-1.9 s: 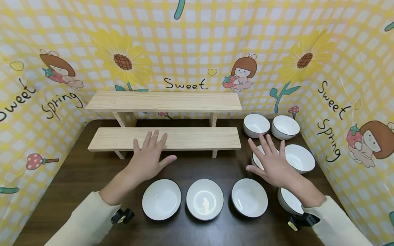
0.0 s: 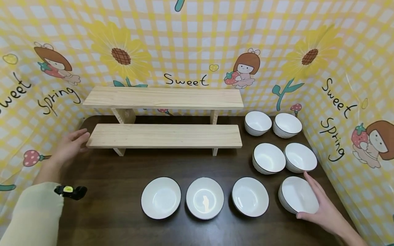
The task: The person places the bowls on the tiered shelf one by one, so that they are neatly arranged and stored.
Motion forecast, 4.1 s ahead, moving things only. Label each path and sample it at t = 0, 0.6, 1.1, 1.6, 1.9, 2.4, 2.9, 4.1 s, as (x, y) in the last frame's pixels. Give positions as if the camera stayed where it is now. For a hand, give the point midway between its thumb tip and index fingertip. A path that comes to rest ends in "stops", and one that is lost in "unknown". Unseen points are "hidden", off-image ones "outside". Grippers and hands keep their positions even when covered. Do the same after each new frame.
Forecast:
white bowl with black rim: (298, 195) (298, 196) (296, 196) (295, 192) (296, 183) (288, 165) (267, 146) (223, 116)
left hand: (83, 130) (89, 134) stops
right hand: (291, 193) (291, 197) (289, 194) (290, 191) (291, 183) (281, 166) (261, 146) (217, 115)

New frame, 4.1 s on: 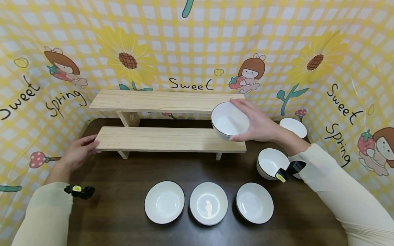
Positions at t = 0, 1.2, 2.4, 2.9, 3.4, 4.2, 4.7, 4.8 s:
white bowl with black rim: (230, 121) (178, 108) (137, 95) (131, 94) (132, 94) (132, 92) stops
right hand: (222, 119) (173, 105) (133, 94) (126, 93) (128, 93) (132, 89) stops

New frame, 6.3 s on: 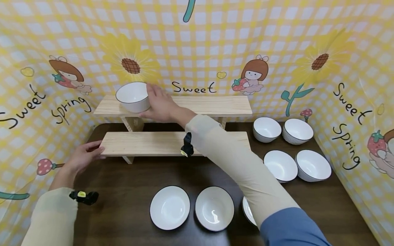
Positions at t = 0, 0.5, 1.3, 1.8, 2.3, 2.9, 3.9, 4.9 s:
white bowl with black rim: (249, 210) (249, 210) (249, 210) (249, 210) (249, 210) (249, 210) (249, 210) (266, 207)
right hand: (138, 99) (154, 114) (183, 139) (199, 160) (222, 174) (248, 194) (256, 207) (252, 204)

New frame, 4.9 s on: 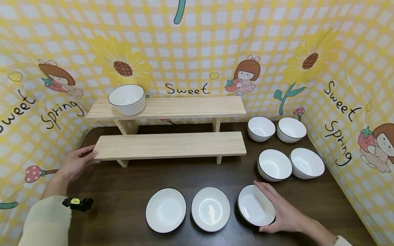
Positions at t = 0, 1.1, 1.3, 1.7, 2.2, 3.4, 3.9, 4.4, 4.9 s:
white bowl with black rim: (257, 206) (258, 188) (258, 183) (256, 170) (245, 155) (214, 124) (198, 116) (182, 109) (171, 102)
right hand: (248, 203) (249, 185) (249, 181) (247, 168) (238, 152) (207, 122) (192, 113) (177, 105) (166, 99)

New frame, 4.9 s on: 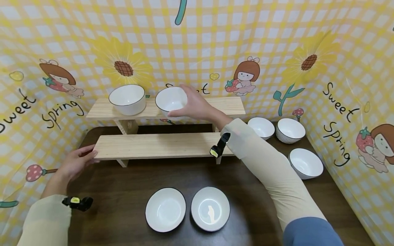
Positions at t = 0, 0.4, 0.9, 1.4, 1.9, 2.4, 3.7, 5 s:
white bowl with black rim: (171, 102) (166, 99) (163, 99) (160, 100) (160, 99) stops
right hand: (167, 99) (160, 99) (156, 98) (153, 97) (152, 96) (153, 95) (161, 99) (177, 146)

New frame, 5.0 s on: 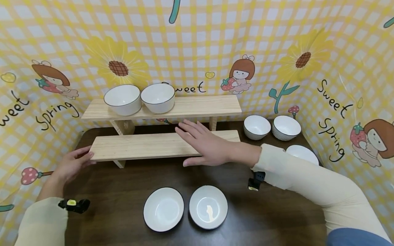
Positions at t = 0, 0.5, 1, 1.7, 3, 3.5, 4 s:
right hand: (173, 145) (194, 157) (205, 176) (208, 201) (200, 207) (200, 207) (201, 200)

